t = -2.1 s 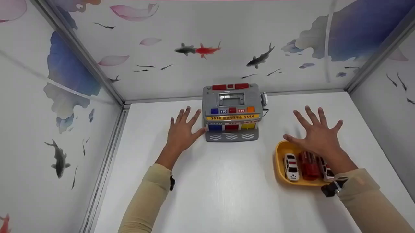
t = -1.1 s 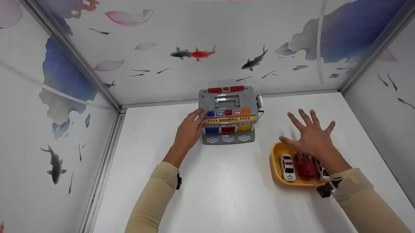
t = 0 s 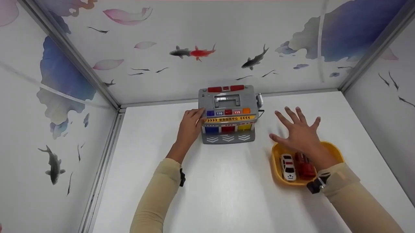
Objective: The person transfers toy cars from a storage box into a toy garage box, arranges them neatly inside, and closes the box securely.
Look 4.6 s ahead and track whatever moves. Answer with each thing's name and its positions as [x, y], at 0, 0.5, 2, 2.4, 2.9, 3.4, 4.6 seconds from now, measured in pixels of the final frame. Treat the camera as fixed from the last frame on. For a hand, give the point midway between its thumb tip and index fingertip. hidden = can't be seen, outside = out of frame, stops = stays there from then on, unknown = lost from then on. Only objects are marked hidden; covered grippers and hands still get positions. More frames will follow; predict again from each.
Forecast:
right hand: [275, 124] [266, 120] [255, 119] stops

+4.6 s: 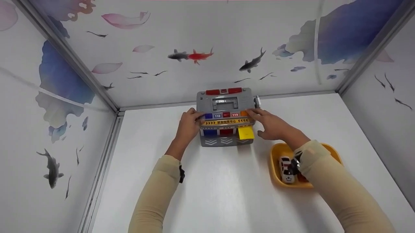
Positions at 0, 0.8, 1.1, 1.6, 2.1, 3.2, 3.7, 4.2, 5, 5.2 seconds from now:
white toy ambulance: hidden hidden [322, 169] [322, 169] [322, 169] [319, 167] [319, 167] [318, 162] [300, 150] [293, 148]
right hand: [254, 123] [269, 128] [283, 136] [301, 148] [312, 160] [313, 169] [312, 168] [312, 162] [295, 150] [289, 149]

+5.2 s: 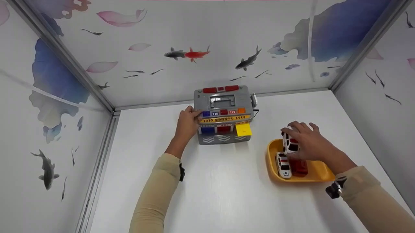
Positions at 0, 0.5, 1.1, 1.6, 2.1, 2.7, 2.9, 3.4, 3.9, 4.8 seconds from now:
white toy ambulance: [290, 143] [275, 141] [264, 140] [259, 141] [258, 146] [251, 153] [248, 153] [243, 149] [242, 148] [242, 146]
right hand: [286, 144] [270, 142] [261, 141] [256, 143] [256, 146] [248, 154] [245, 155] [243, 151] stops

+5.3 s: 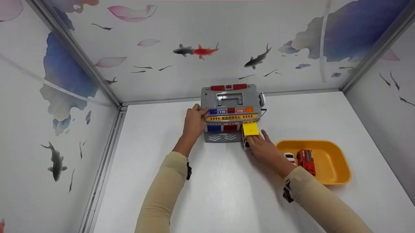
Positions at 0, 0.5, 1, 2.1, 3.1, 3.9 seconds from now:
right hand: [250, 145] [250, 144] [252, 143] [249, 146] [249, 144] [259, 141]

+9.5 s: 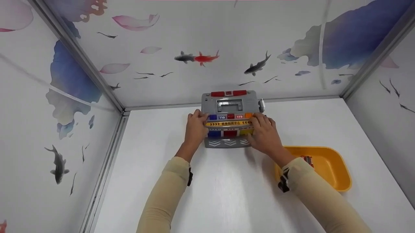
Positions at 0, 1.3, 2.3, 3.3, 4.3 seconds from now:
right hand: [252, 127] [233, 128] [234, 129] [236, 129] [266, 142]

